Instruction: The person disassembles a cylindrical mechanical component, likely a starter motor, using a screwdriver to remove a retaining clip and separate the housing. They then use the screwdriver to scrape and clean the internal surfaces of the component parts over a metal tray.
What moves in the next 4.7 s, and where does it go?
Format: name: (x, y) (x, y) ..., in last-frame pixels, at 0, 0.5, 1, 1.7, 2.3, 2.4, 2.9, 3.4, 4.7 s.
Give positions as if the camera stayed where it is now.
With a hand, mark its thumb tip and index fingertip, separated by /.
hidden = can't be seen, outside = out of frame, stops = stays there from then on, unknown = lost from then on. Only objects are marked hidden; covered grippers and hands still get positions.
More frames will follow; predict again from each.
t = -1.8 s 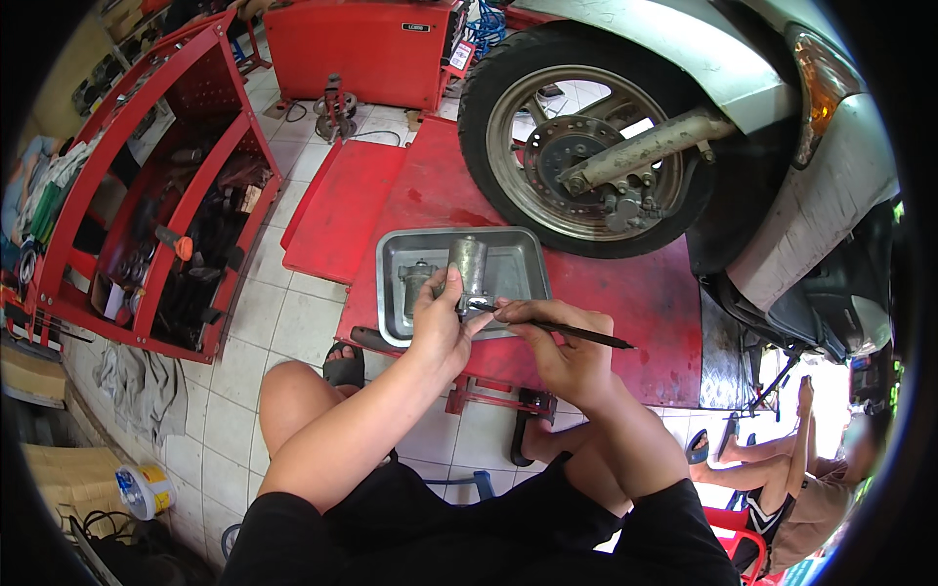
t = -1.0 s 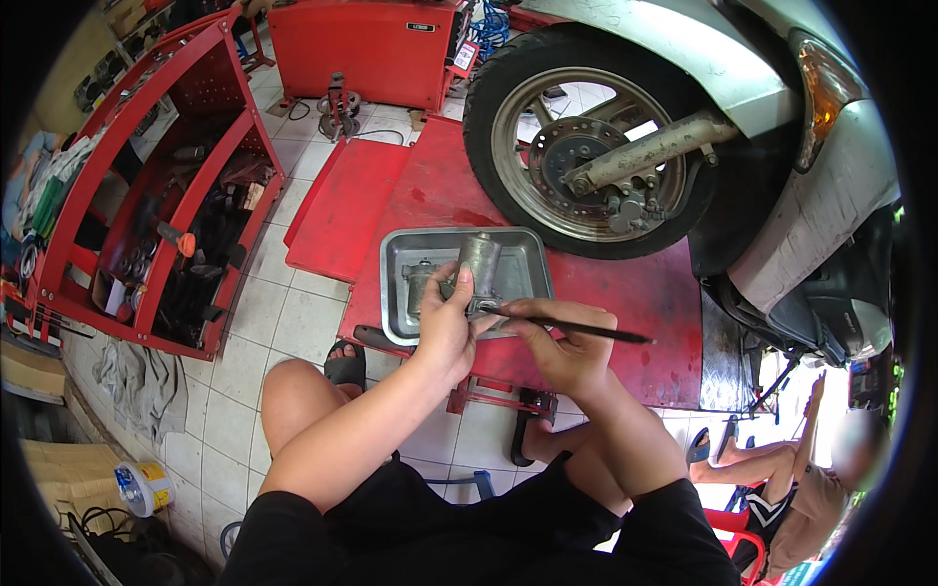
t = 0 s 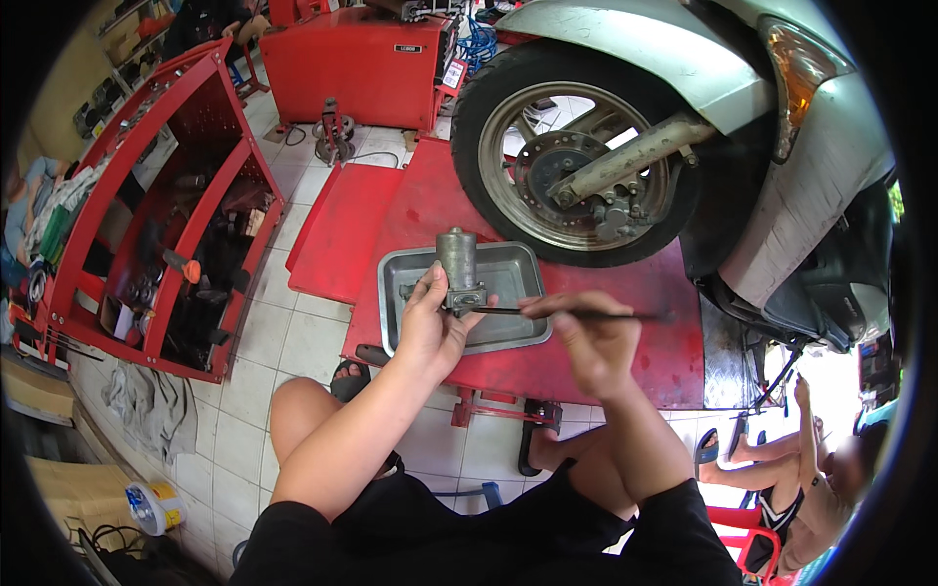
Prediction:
silver cylindrical starter motor: (460, 270) (497, 288) (519, 304) (519, 311) (512, 293) (499, 288) (477, 289) (492, 299) (509, 285)
long black screwdriver: (569, 314) (573, 280) (568, 280) (563, 285) (571, 302) (564, 303) (626, 264) (644, 266) (638, 376)
left hand: (433, 265)/(450, 263) (472, 289)/(479, 250) (494, 306)/(496, 263) (498, 309)/(498, 271) (506, 318)/(489, 271) (488, 304)/(475, 272) (487, 261)/(468, 273) (504, 273)/(471, 285) (422, 406)/(414, 370)
right hand: (560, 312)/(551, 306) (533, 308)/(544, 266) (526, 321)/(544, 270) (526, 323)/(543, 282) (538, 287)/(535, 269) (532, 282)/(534, 263) (608, 274)/(612, 252) (628, 276)/(634, 248) (615, 381)/(629, 367)

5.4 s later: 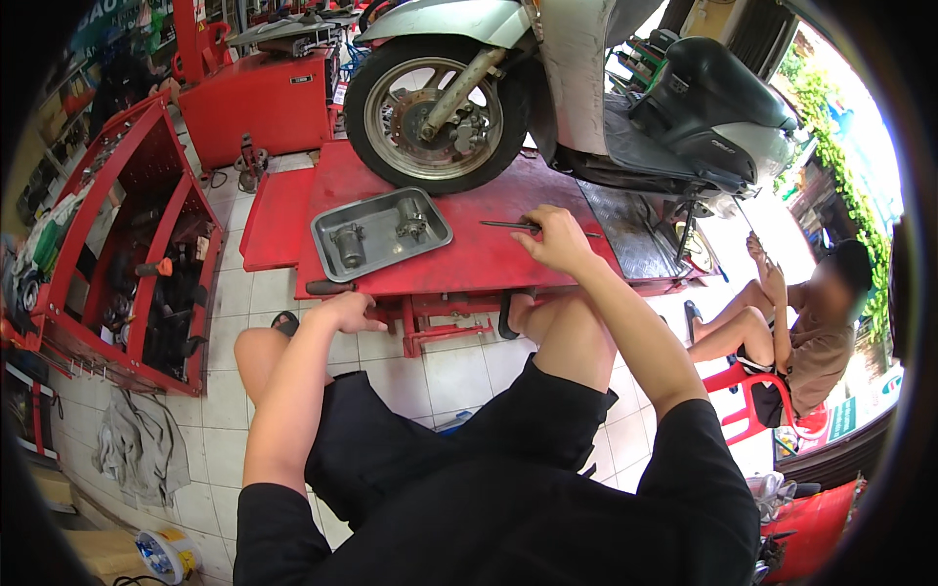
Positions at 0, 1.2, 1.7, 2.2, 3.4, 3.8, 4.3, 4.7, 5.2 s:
dark grey cylindrical starter motor: (347, 245) (347, 245) (347, 245) (347, 245) (347, 245) (347, 245) (350, 242) (352, 248) (369, 232)
long black screwdriver: (539, 227) (434, 231) (426, 288) (458, 310) (418, 260) (426, 239) (425, 239) (424, 241) (429, 212)
left hand: (382, 330)/(367, 303) (356, 268)/(350, 254) (364, 273)/(362, 257) (342, 271)/(347, 250) (350, 275)/(334, 260) (351, 262)/(329, 257) (364, 249)/(329, 249) (360, 265)/(340, 250) (332, 203)/(372, 216)
right hand: (517, 237)/(525, 224) (425, 240)/(425, 233) (420, 300)/(418, 291) (444, 318)/(443, 312) (405, 264)/(405, 260) (423, 244)/(424, 239) (420, 242)/(423, 235) (423, 243)/(426, 239) (428, 213)/(430, 213)

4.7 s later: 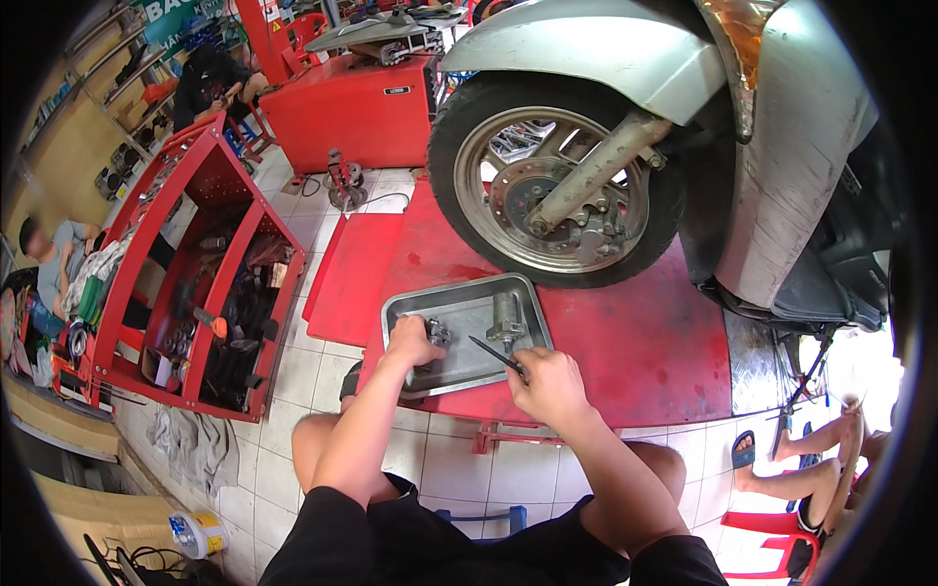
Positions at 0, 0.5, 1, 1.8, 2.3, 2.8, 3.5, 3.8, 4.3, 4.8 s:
dark grey cylindrical starter motor: (435, 335) (448, 355) (402, 347) (409, 350) (410, 348) (403, 344) (426, 346) (426, 348) (424, 350) (411, 340)
long black screwdriver: (516, 368) (529, 340) (481, 335) (454, 374) (453, 374) (446, 371) (465, 365) (469, 370) (462, 375) (449, 372)
left hand: (443, 355)/(424, 328) (406, 304)/(458, 320) (367, 304)/(402, 318) (378, 314)/(414, 316) (380, 317)/(414, 314) (373, 311)/(406, 308) (394, 316)/(430, 313) (396, 317)/(430, 316) (392, 317)/(427, 316) (393, 313)/(414, 306)
right hand: (514, 371)/(520, 366) (526, 343)/(529, 340) (503, 371)/(492, 348) (473, 388)/(463, 403) (471, 387)/(461, 398) (459, 378)/(458, 393) (481, 383)/(471, 393) (485, 389)/(475, 396) (479, 394)/(470, 404) (455, 382)/(447, 389)

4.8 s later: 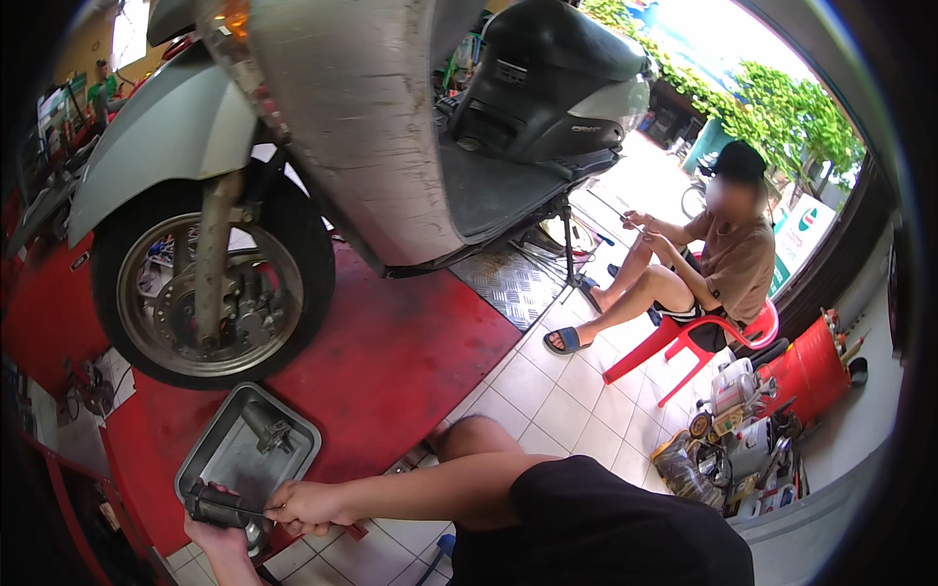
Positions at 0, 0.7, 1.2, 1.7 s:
dark grey cylindrical starter motor: (217, 507) (238, 505) (237, 502) (236, 510)
long black screwdriver: (258, 513) (276, 522) (290, 528) (292, 535)
left hand: (188, 495)/(195, 477) (198, 490)/(217, 478) stops
right hand: (269, 516)/(271, 527) (318, 536)/(296, 530) (303, 550)/(310, 548) (307, 556)/(297, 550)

